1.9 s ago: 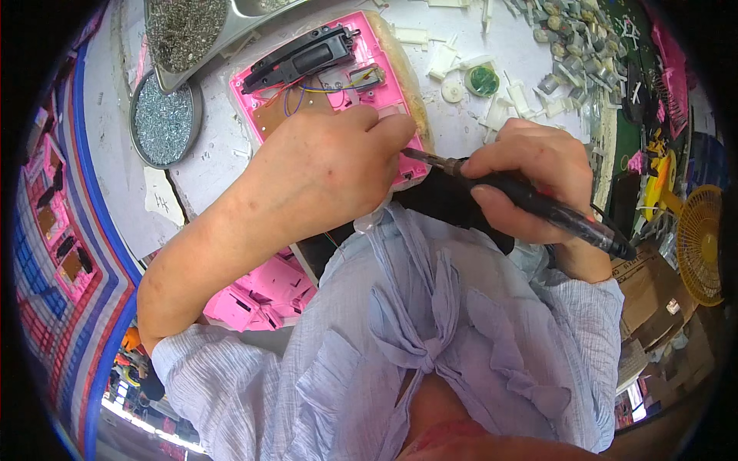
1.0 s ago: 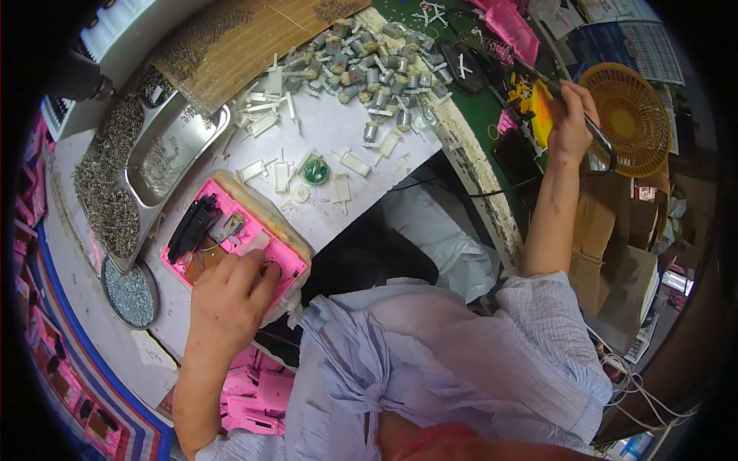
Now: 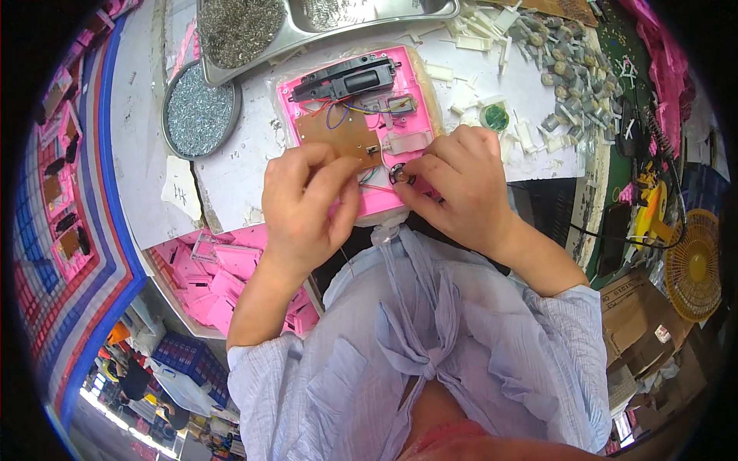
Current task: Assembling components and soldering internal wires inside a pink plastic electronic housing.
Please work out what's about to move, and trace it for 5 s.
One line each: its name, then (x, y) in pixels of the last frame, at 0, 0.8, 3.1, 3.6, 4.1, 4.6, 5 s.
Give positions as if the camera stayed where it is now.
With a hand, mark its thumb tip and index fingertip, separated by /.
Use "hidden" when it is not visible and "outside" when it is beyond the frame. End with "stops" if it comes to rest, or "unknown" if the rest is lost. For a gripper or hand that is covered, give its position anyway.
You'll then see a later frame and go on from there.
pink housing with circuit board: (357, 133) (374, 141) (373, 142) (388, 153) (374, 165) stops
pink plastic back cover: hidden hidden hidden hidden (525, 6) outside (379, 127)
left hand: (350, 181)/(352, 162) (377, 132)/(381, 111) (383, 93)/(381, 78) (386, 93)/(399, 67) (463, 77)/(440, 5) (222, 38)/outside (350, 142)/(308, 83)
right hand: (404, 189)/(412, 170) (409, 106)/(431, 97) unknown

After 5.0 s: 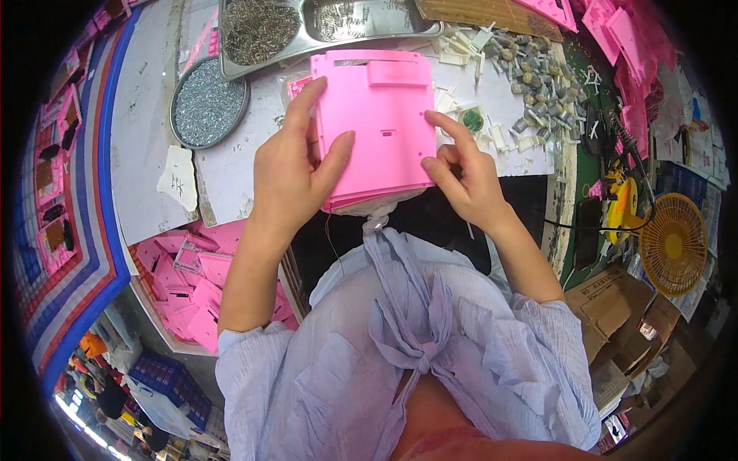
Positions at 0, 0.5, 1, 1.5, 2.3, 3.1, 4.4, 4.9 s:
pink housing with circuit board: (371, 198) (371, 198) (369, 199) (367, 200) (316, 163) (373, 199) stops
pink plastic back cover: (375, 124) (363, 130) (359, 133) (362, 132) (363, 126) (361, 133) stops
left hand: (350, 136)/(318, 83) (332, 149)/(302, 101) (326, 170)/(304, 134) (343, 209)/(314, 139) (348, 210)/(316, 179) (215, 119)/(208, 118) (311, 104)/(298, 110) (258, 100)/(242, 97)
right hand: (426, 163)/(430, 116) (419, 164)/(406, 121) (411, 157)/(389, 126) (418, 155)/(388, 124) (362, 201)/(324, 183) (229, 102)/(216, 92) (421, 43)/(412, 38) (398, 52)/(394, 47)

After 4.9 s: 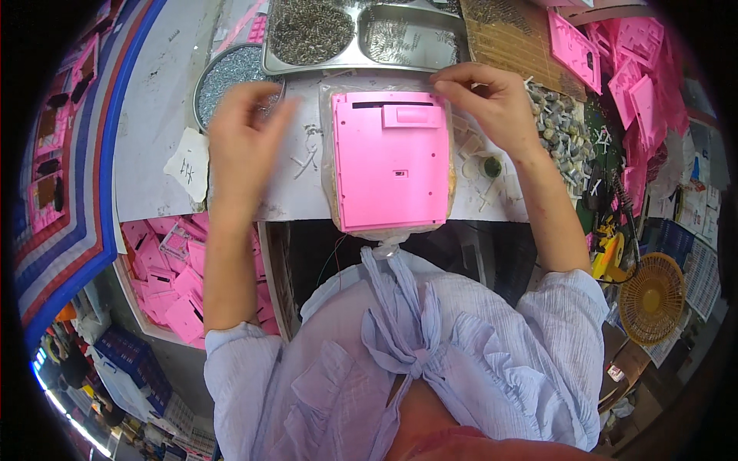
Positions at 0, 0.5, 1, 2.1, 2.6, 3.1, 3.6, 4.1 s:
pink housing with circuit board: (392, 228) (392, 228) (392, 228) (392, 228) (392, 228) (392, 228) (426, 225) (415, 226)
gray electric screwdriver: hidden hidden hidden hidden hidden hidden (613, 241) (601, 254)
left hand: (289, 105)/(272, 97) (238, 105)/(230, 104) (237, 106)/(231, 119) (269, 103)/(253, 88) (234, 100)/(228, 101) (269, 102)/(270, 91) (414, 222)/(404, 215) (414, 205)/(393, 198)
right hand: (438, 88)/(434, 82) (409, 49)/(403, 38) (225, 74)/(230, 68) (442, 189)/(438, 174) (474, 141)/(484, 117) outside (605, 305)/(586, 238) (545, 284)/(539, 233)

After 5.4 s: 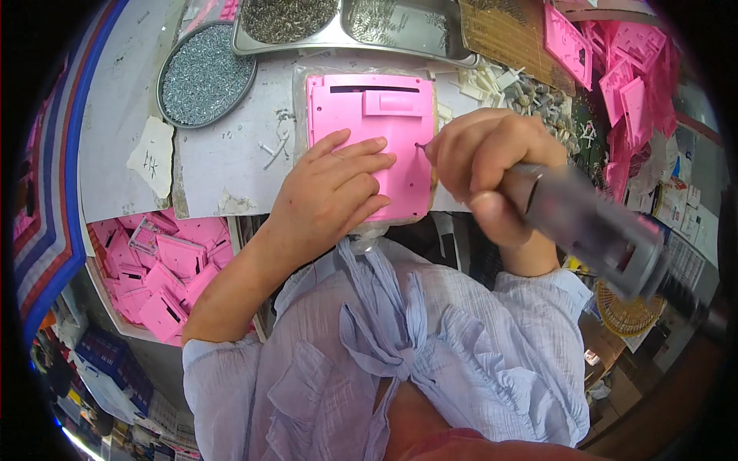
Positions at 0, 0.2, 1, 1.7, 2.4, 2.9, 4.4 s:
pink housing with circuit board: (392, 220) (394, 215) (387, 218) (340, 227) stops
pink plastic back cover: (371, 144) (372, 137) (371, 134) (329, 148) stops
gray electric screwdriver: (559, 210) (564, 191) (620, 92) (464, 27) outside (435, 9) (427, 226)
left hand: (382, 202)/(367, 191) (384, 199)/(367, 188) (385, 193)/(381, 182) (281, 110)/(260, 83) (219, 79)/(211, 86) (283, 126)/(275, 120) (244, 118)/(232, 123)
right hand: (470, 201)/(490, 181) (478, 190)/(495, 170) (632, 126)/(587, 75) (466, 60)/(397, 34) (305, 19)/(342, 23) (297, 86)/(314, 46) (300, 218)/(315, 213)

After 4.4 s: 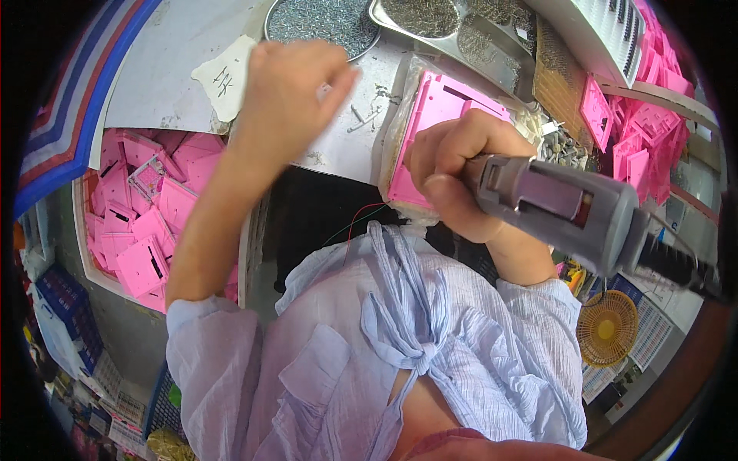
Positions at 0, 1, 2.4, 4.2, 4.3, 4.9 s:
pink housing with circuit board: (406, 203) (412, 117) (456, 209) hidden hidden hidden
pink plastic back cover: (444, 127) (453, 146) (475, 147) hidden hidden hidden
gray electric screwdriver: (536, 202) (515, 292) (630, 206) (653, 170) (652, 169) (663, 109)
left hand: (356, 78)/(338, 78) (397, 194)/(429, 160) (426, 173)/(463, 149) unknown
right hand: (420, 175)/(445, 173) (415, 252)/(438, 237) (599, 189)/(581, 169) (634, 183)/(637, 143) (630, 177)/(637, 138) (620, 170)/(645, 160)

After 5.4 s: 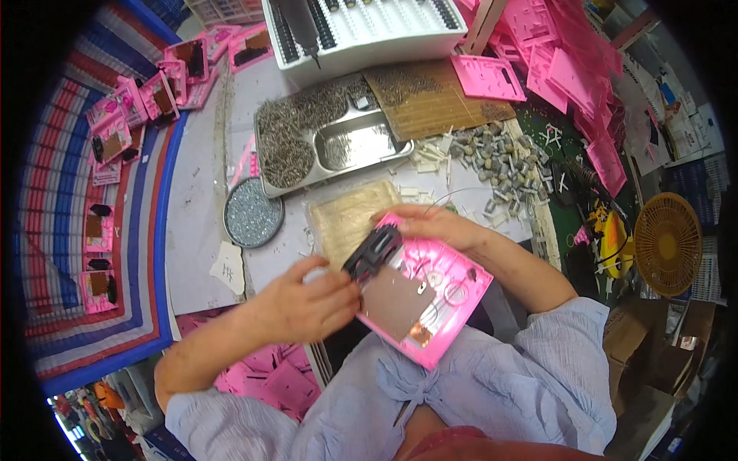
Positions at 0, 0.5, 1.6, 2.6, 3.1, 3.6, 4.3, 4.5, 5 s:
pink housing with circuit board: (415, 288) (374, 237) (364, 239) stops
left hand: (342, 306)/(348, 299) (372, 299)/(373, 281) (374, 265)/(370, 258) (375, 269)/(368, 265) (374, 269)/(369, 260) stops
right hand: (398, 218)/(374, 212) (403, 203)/(398, 180) (377, 229)/(382, 225) (379, 227)/(381, 223) (382, 227)/(384, 223) (378, 224)/(383, 219) (385, 229)/(384, 222) stops

